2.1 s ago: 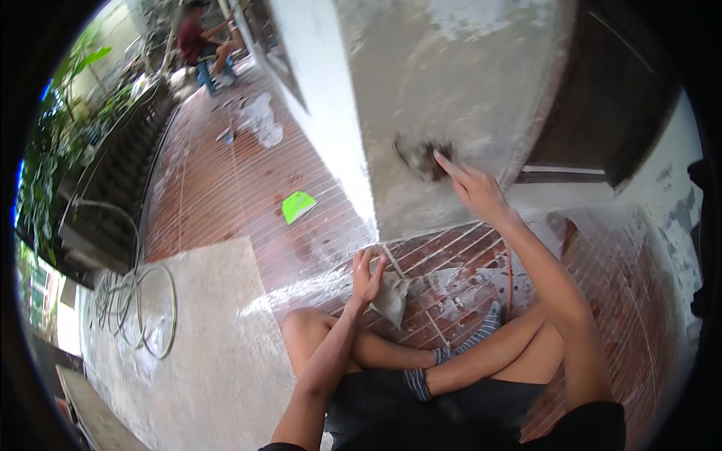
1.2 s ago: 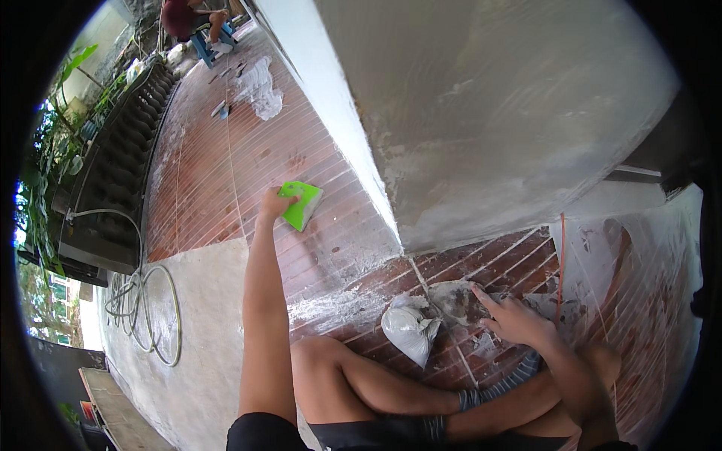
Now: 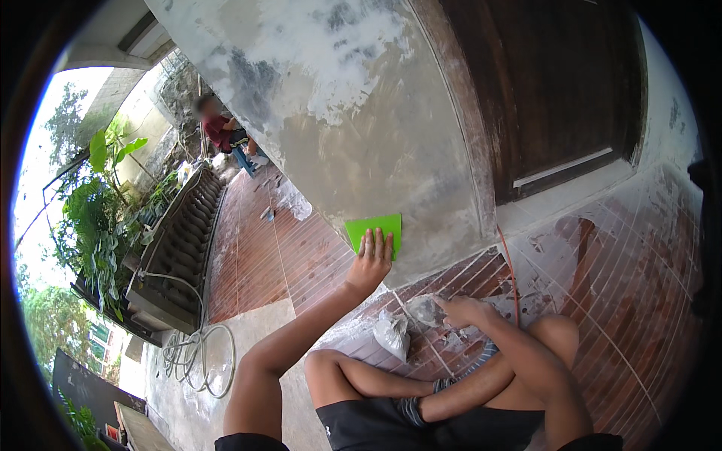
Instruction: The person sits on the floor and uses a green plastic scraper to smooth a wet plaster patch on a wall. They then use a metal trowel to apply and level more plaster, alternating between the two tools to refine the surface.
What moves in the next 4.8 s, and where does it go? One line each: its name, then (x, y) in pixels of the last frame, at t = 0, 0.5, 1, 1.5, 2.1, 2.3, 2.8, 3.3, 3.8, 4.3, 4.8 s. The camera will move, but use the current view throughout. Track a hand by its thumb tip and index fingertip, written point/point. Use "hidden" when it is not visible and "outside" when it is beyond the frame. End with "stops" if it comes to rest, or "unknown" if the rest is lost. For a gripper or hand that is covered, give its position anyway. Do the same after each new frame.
green plastic scraper: (375, 236) (300, 72) (428, 228) (379, 99) (364, 37) (409, 81) (479, 203) (413, 151) (378, 101) (408, 217) (273, 79)
left hand: (378, 249)/(388, 228) (311, 103)/(317, 64) (411, 239)/(422, 215) (387, 127)/(390, 94) (380, 67)/(388, 33) (413, 109)/(422, 76) (450, 213)/(457, 197) (405, 181)/(421, 154) (364, 141)/(372, 109) (399, 234)/(417, 212) (282, 132)/(287, 94)
right hand: (448, 322)/(437, 294) (447, 321)/(437, 293) (454, 321)/(442, 301) (446, 322)/(436, 300) (445, 321)/(435, 298) (441, 320)/(432, 301) (443, 325)/(438, 317) (439, 323)/(429, 310) (442, 329)/(431, 309) (444, 328)/(432, 313) (449, 325)/(434, 305)

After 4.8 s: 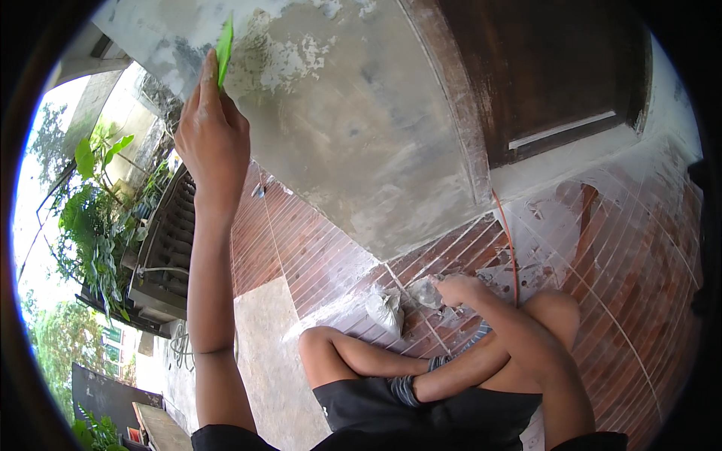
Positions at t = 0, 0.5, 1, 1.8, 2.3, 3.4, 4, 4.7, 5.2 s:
green plastic scraper: (224, 52) (376, 227) (279, 132) (227, 141) (374, 270) (337, 149) (436, 235) (441, 210) (395, 121)
left hand: (237, 107)/(236, 64) (365, 248)/(377, 223) (279, 167)/(288, 130) (236, 187)/(231, 148) (355, 275)/(368, 252) (333, 200)/(349, 166) (425, 246)/(444, 229) (433, 236)/(450, 219) (383, 164)/(410, 141)
right hand: (449, 298)/(433, 276) (453, 300)/(441, 285) (450, 297)/(432, 276) (452, 296)/(435, 275) (453, 301)/(439, 277) (446, 303)/(435, 290) (445, 309)/(442, 306) (441, 311)/(438, 305) (434, 306)/(432, 302)

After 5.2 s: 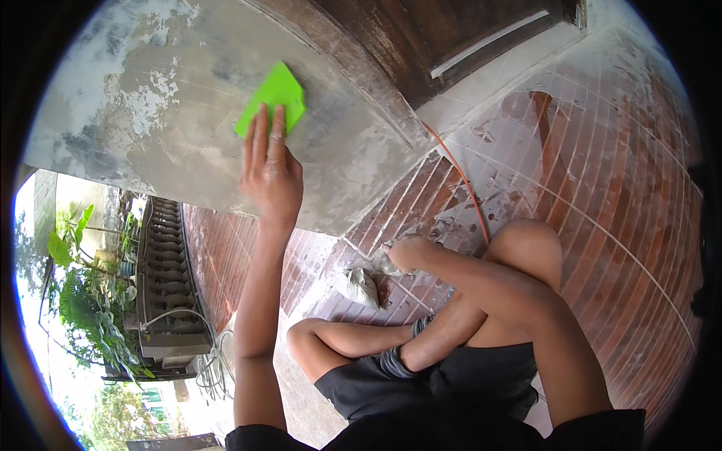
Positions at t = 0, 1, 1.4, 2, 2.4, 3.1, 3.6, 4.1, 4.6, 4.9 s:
green plastic scraper: (273, 103) (319, 138) (373, 193) (384, 179) (365, 142) (410, 180) (362, 195) (388, 171) (414, 190) (380, 194)
metal trowel with dark handle: (387, 258) (384, 260) (391, 259) (389, 264) (387, 260) (391, 265) (402, 260) stops
left hand: (281, 149)/(293, 115) (314, 171)/(334, 147) (360, 210)/(375, 190) (379, 204)/(394, 188) (355, 178)/(365, 155) (400, 203)/(409, 184) (362, 223)/(368, 202) (386, 187)/(393, 182) (410, 198)/(416, 199) (376, 209)/(384, 205)
right hand: (406, 266)/(403, 262) (403, 267)/(400, 264) (411, 270)/(408, 266) (400, 272)/(400, 269) (397, 270)/(393, 266) (407, 277)/(402, 273) (373, 212)/(374, 214) (403, 166)/(399, 166) (424, 181)/(426, 184) (393, 188)/(394, 189)

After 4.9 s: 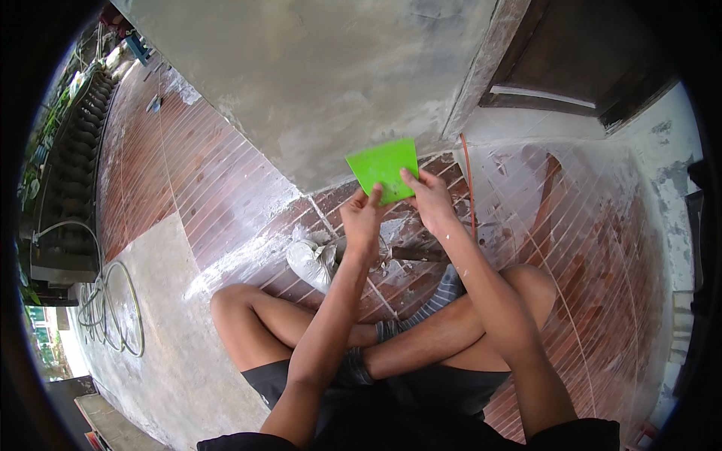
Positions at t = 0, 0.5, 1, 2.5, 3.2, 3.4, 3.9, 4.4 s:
green plastic scraper: (385, 169) (364, 190) (333, 159) (320, 147) (326, 168) (316, 124) (345, 184) (328, 158)
left hand: (377, 183)/(384, 182) (358, 201)/(363, 202) (322, 181)/(327, 174) (310, 177)/(324, 169) (292, 186)/(324, 175) (307, 158)/(312, 144) (337, 198)/(343, 195) (320, 178)/(326, 173)
right hand: (403, 170)/(398, 170) (376, 187)/(375, 190) (353, 165)/(350, 162) (328, 181)/(331, 159) (338, 169)/(340, 164) (331, 138)/(333, 131) (355, 185)/(355, 187) (336, 163)/(338, 166)

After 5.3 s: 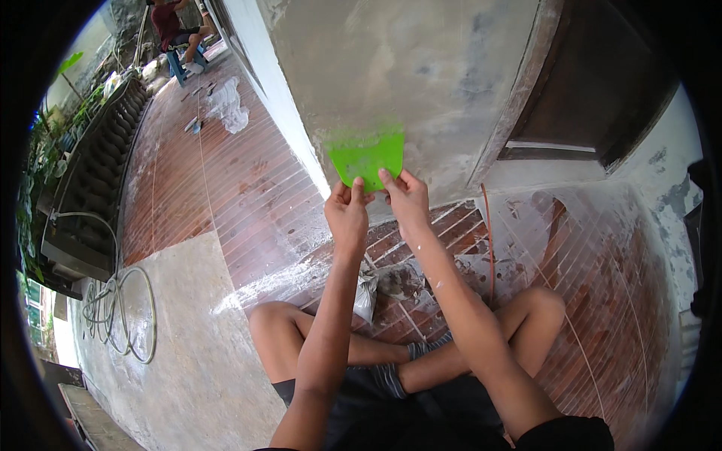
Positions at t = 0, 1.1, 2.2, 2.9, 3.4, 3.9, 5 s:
green plastic scraper: (368, 159) (387, 205) (378, 154) (384, 183) (409, 89) (437, 115) (398, 177)
left hand: (358, 180)/(363, 175) (377, 216)/(382, 216) (363, 176)/(368, 168) (375, 193)/(378, 188) (395, 112)/(402, 111) (423, 137)/(425, 132) (391, 194)/(395, 193)
right hand: (381, 171)/(378, 172) (397, 208)/(394, 208) (394, 165)/(391, 163) (397, 186)/(394, 190) (425, 103)/(417, 109) (454, 131)/(446, 134) (411, 189)/(410, 191)

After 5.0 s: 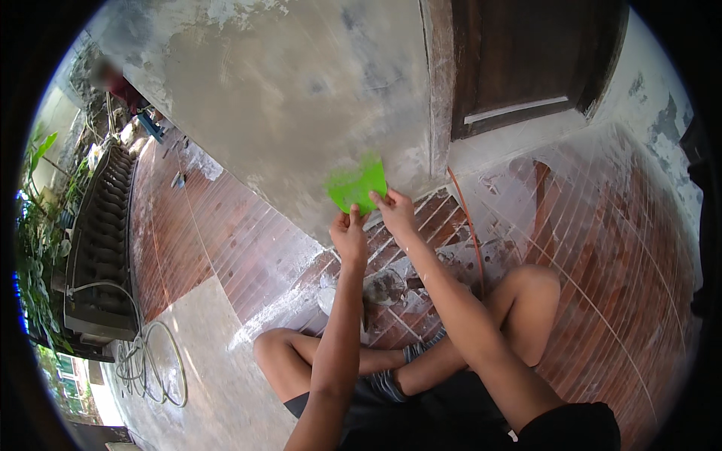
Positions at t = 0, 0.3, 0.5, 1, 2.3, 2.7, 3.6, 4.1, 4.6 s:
green plastic scraper: (358, 187) (381, 234) (364, 217) (366, 241) (350, 226) (391, 239) (401, 204) hidden (169, 1)
left hand: (354, 207)/(360, 203) (376, 244)/(382, 245) (359, 235)/(364, 232) (360, 251)/(364, 252) (345, 240)/(345, 240) (353, 270)/(355, 267) (312, 276)/(317, 276) (316, 275)/(320, 274) (312, 270)/(316, 267)
right hand: (373, 196)/(374, 197) (391, 233)/(393, 238) (379, 221)/(377, 221) (373, 240)/(378, 245) (361, 229)/(364, 236) (402, 246)/(400, 244) (416, 214)/(415, 199) unknown

